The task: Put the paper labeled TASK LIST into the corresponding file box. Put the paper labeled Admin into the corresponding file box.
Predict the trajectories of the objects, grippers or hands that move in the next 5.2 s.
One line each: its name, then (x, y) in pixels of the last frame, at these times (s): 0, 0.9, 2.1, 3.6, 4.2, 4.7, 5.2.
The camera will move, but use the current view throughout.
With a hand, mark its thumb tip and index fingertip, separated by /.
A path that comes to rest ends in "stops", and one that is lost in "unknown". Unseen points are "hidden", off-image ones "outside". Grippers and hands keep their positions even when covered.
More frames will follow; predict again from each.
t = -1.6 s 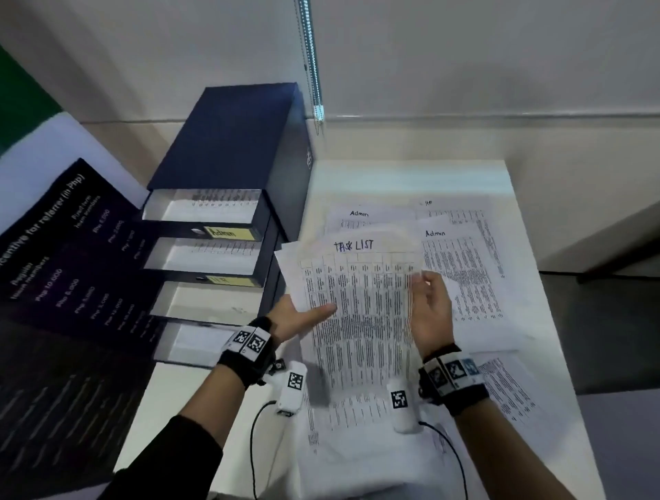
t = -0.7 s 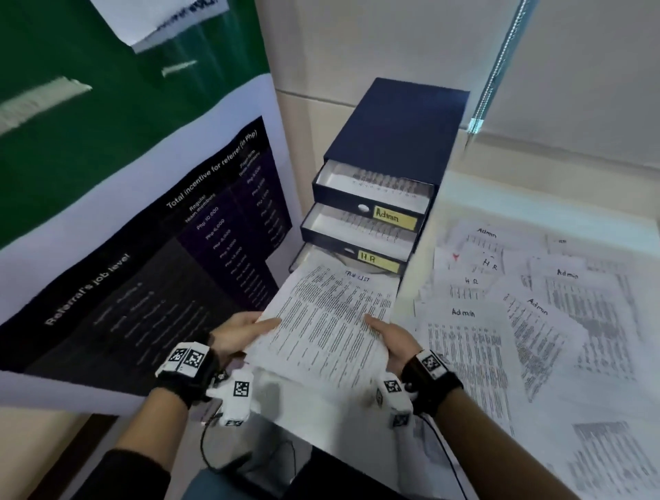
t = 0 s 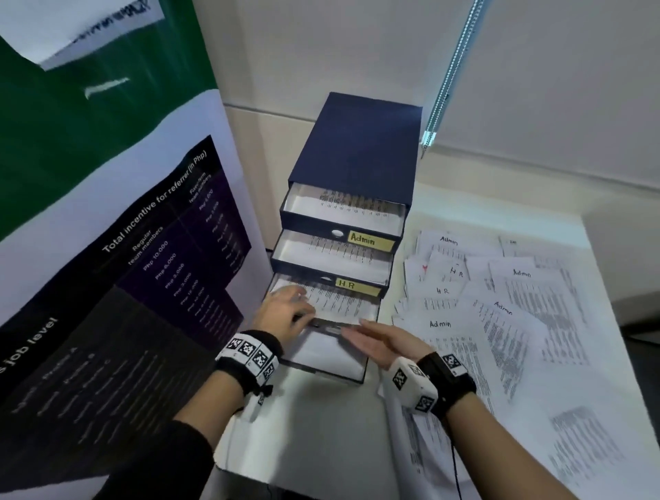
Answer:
papers labeled Admin: (454, 361) (454, 398) (500, 365) (502, 401) (537, 349) (425, 435) (434, 436)
left hand: (313, 315)/(313, 313) (435, 355)/(390, 325) (476, 342)/(454, 317) (458, 345)/(446, 350) (497, 297)/(481, 291) (399, 403)/(376, 397) (420, 408)/(382, 394)
right hand: (355, 327)/(346, 330) (484, 373)/(485, 371) (564, 351)/(583, 347) (543, 406)/(538, 415) (551, 371)/(541, 359) (460, 397)/(489, 370) (472, 392)/(481, 399)

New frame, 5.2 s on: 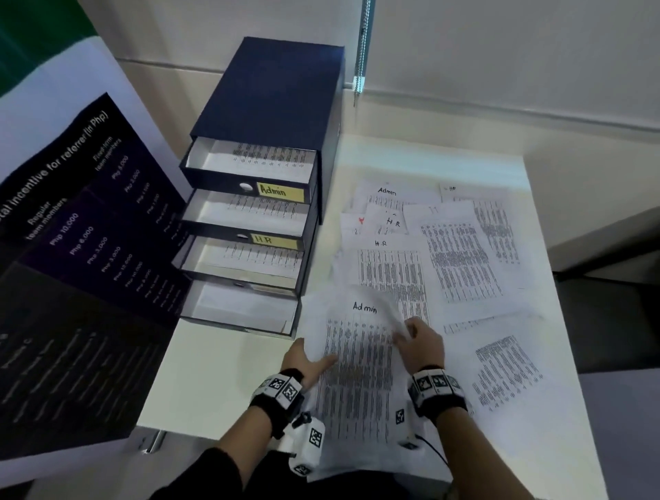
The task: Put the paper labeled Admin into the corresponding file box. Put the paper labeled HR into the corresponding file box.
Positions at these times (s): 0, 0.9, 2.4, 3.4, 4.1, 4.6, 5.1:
papers labeled Admin: (357, 376) (299, 249) (237, 157) (264, 164) stops
papers labeled HR in black: (392, 278) (392, 278) (392, 278) (392, 278) (379, 291) (458, 286) (456, 284)
sheet labeled H.R in black: (387, 224) (387, 224) (387, 224) (387, 224) (387, 224) (383, 262) (388, 257)
left hand: (341, 352)/(313, 345) (247, 195)/(230, 184) (253, 158)/(266, 145) (273, 162)/(262, 177) (360, 290)/(336, 278) (370, 250)/(365, 245) (378, 225)/(374, 231)
right hand: (397, 333)/(403, 338) (345, 229)/(351, 197) (285, 149)/(269, 165) (381, 303)/(389, 301) (413, 298)/(418, 288) (492, 301)/(493, 302) (491, 298)/(492, 296)

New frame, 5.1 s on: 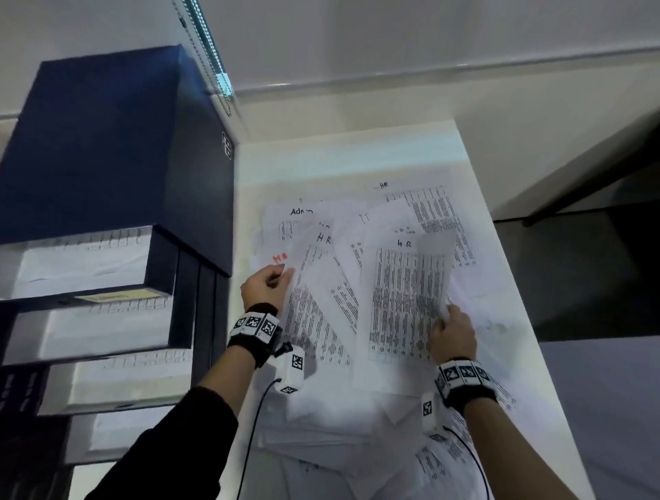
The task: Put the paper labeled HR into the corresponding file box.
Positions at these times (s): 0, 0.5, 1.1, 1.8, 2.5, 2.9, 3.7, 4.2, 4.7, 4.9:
papers labeled HR in black: (402, 307) (411, 302) (563, 287) (368, 394) (347, 424) (328, 445) (324, 447) (311, 457) (317, 466) (323, 468)
sheet labeled H.R in black: (315, 299) (274, 244) (320, 405) (308, 357) (305, 360) hidden hidden hidden hidden hidden
left hand: (289, 270)/(287, 277) (232, 216)/(208, 191) (263, 356)/(269, 336) (297, 327)/(286, 316) (294, 330)/(294, 315) (304, 344)/(295, 313) (287, 339)/(290, 327) (271, 377)/(255, 348) (278, 412)/(280, 387) (299, 403)/(293, 377)
right hand: (441, 319)/(444, 313) (448, 309)/(456, 310) (542, 276)/(505, 264) (406, 417)/(410, 421) (378, 392)/(399, 376) (377, 424)/(368, 424) (353, 396)/(348, 372) (324, 430)/(326, 428) (352, 382)/(355, 338) (335, 401)/(336, 385)

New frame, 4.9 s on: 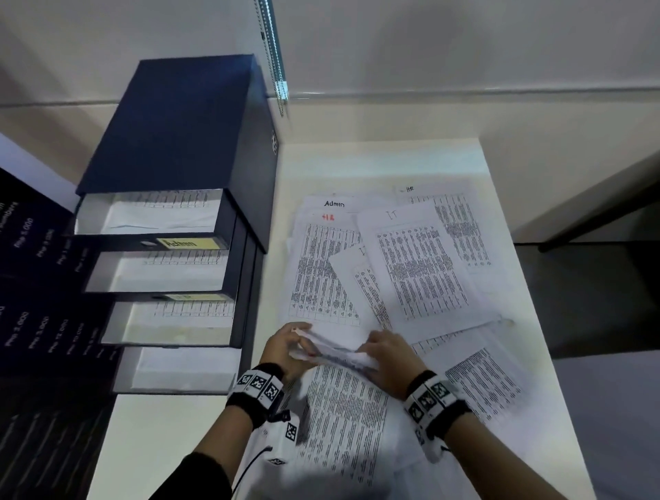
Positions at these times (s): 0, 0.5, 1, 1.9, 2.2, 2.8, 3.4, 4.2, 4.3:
papers labeled HR in black: (342, 412) (344, 413) (347, 410) (359, 382) (353, 287) (344, 293) (367, 281) (333, 283) (317, 273)
left hand: (323, 361)/(318, 340) (317, 352)/(319, 322) (314, 354)/(315, 344) (325, 332)/(311, 343) (296, 257)/(297, 245) (297, 276)/(296, 252) (325, 275)/(320, 258) (276, 286)/(279, 295) (249, 280)/(257, 284)
right hand: (354, 363)/(355, 351) (383, 367)/(375, 331) (383, 375)/(382, 372) (433, 353)/(401, 344) (390, 324)/(394, 329) (391, 295)/(397, 290) (399, 290)/(410, 274) (371, 308)/(379, 323) (356, 303)/(364, 313)

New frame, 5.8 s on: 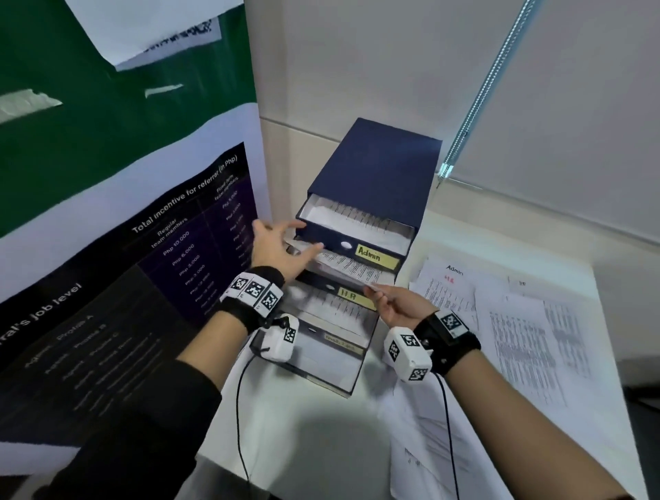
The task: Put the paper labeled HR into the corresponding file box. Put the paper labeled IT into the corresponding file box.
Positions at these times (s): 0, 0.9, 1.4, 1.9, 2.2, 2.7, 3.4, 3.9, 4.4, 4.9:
papers labeled HR in black: (345, 266) (366, 277) (343, 270) stops
papers labeled IT: (524, 356) (524, 356) (519, 358) (495, 365) (490, 414) (426, 395) (422, 475) (429, 436) (406, 350) (261, 454)
left hand: (321, 247)/(305, 230) (365, 270)/(344, 275) (466, 365)/(439, 357) (477, 336)/(463, 335) (476, 363)/(460, 349) (440, 339)/(425, 336) (424, 411)/(417, 406) (443, 382)/(432, 382) (413, 286)/(412, 276) (249, 415)/(248, 395)
right hand: (364, 285)/(361, 291) (450, 368)/(447, 368) (555, 366)/(579, 369) (539, 369)/(539, 371) (533, 405)/(539, 395) (487, 391)/(492, 394) (484, 402)/(498, 390) (476, 409)/(490, 386) (433, 371)/(447, 374) (279, 469)/(280, 457)

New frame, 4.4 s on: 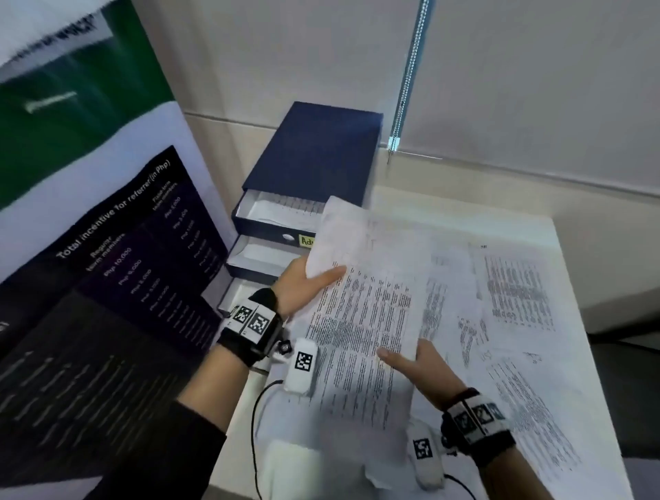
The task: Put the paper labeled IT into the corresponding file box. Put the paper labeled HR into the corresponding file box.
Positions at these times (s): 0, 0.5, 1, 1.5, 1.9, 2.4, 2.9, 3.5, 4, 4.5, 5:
papers labeled IT: (356, 335) (218, 460) (231, 419) (221, 407) (225, 416) (245, 377) (256, 349) (272, 348) stops
sheet labeled HR in red: (406, 309) (406, 309) (406, 309) (406, 309) (406, 309) (406, 309) (406, 309) (406, 309) (406, 309) (426, 311) (479, 333)
left hand: (343, 271)/(344, 260) (209, 425)/(209, 405) (194, 418)/(203, 408) (176, 415)/(186, 405) (186, 402)/(194, 379) (200, 382)/(199, 384) (211, 315)/(214, 307) (295, 276)/(293, 276) (314, 285)/(303, 278) (377, 330)/(366, 324) (401, 324)/(383, 312)
right hand: (376, 353)/(388, 354) (242, 475)/(247, 461) (260, 434)/(259, 432) (249, 411)/(241, 418) (239, 438)/(238, 444) (273, 368)/(277, 383) (293, 356)/(290, 354) (306, 369)/(297, 368) (411, 352)/(437, 348) (444, 349)/(457, 349) (507, 374)/(509, 370)

